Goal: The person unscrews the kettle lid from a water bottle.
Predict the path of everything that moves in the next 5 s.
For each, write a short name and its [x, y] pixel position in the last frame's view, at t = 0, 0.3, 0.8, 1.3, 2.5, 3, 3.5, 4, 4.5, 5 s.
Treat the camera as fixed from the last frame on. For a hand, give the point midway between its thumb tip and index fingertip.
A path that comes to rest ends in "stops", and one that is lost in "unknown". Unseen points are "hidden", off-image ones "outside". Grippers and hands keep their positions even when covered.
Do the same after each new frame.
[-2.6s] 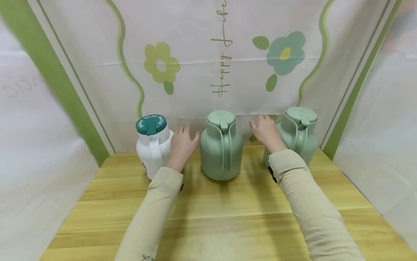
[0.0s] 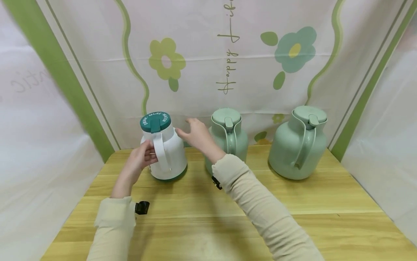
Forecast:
left hand: [151, 144] [151, 143] [155, 145] [156, 148] [158, 159] [159, 159] [157, 159] [157, 158] stops
right hand: [180, 124] [176, 128] [170, 130] [167, 130] [158, 130] [158, 129] [159, 130] stops

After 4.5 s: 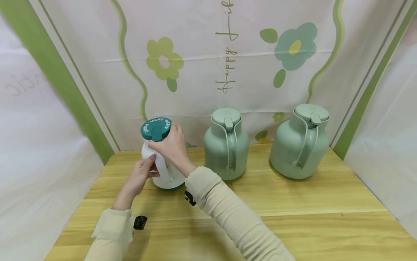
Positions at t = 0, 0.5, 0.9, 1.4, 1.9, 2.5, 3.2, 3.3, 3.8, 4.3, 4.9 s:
right hand: [159, 131] [160, 132] [160, 132] [163, 131] [163, 131] [165, 130] [168, 129] [169, 128] [172, 124] [163, 130] [165, 129]

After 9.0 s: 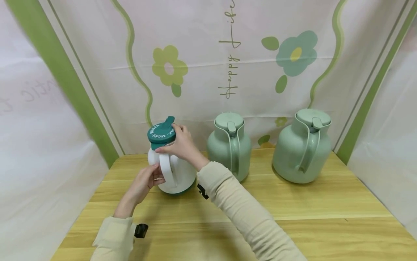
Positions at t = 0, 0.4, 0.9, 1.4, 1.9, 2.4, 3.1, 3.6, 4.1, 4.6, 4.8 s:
right hand: [163, 135] [166, 131] [170, 131] [165, 135] [174, 133] [177, 130] [169, 132] [170, 132] [166, 132] [171, 131] [173, 131]

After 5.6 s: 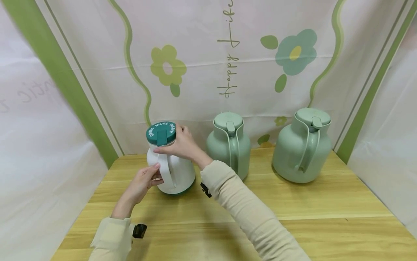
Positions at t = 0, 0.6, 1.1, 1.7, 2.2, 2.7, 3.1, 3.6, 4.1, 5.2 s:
teal kettle lid: [161, 133] [161, 133] [161, 133] [161, 132] [163, 128] [175, 120] [186, 129] [194, 141] [200, 154] [201, 163]
left hand: [163, 168] [162, 169] [162, 169] [162, 169] [161, 169] [162, 170] [162, 170] [160, 166] [159, 161] [159, 158]
right hand: [164, 136] [169, 133] [165, 132] [163, 134] [165, 128] [177, 120] [189, 131] [199, 142] [205, 155] [202, 168]

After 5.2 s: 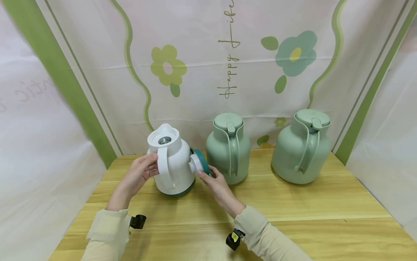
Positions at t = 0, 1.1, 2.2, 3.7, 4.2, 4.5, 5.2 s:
teal kettle lid: [201, 163] [203, 169] [204, 185] [204, 194] stops
right hand: [202, 169] [200, 174] [203, 189] [208, 195] [209, 195] [212, 193] [248, 168]

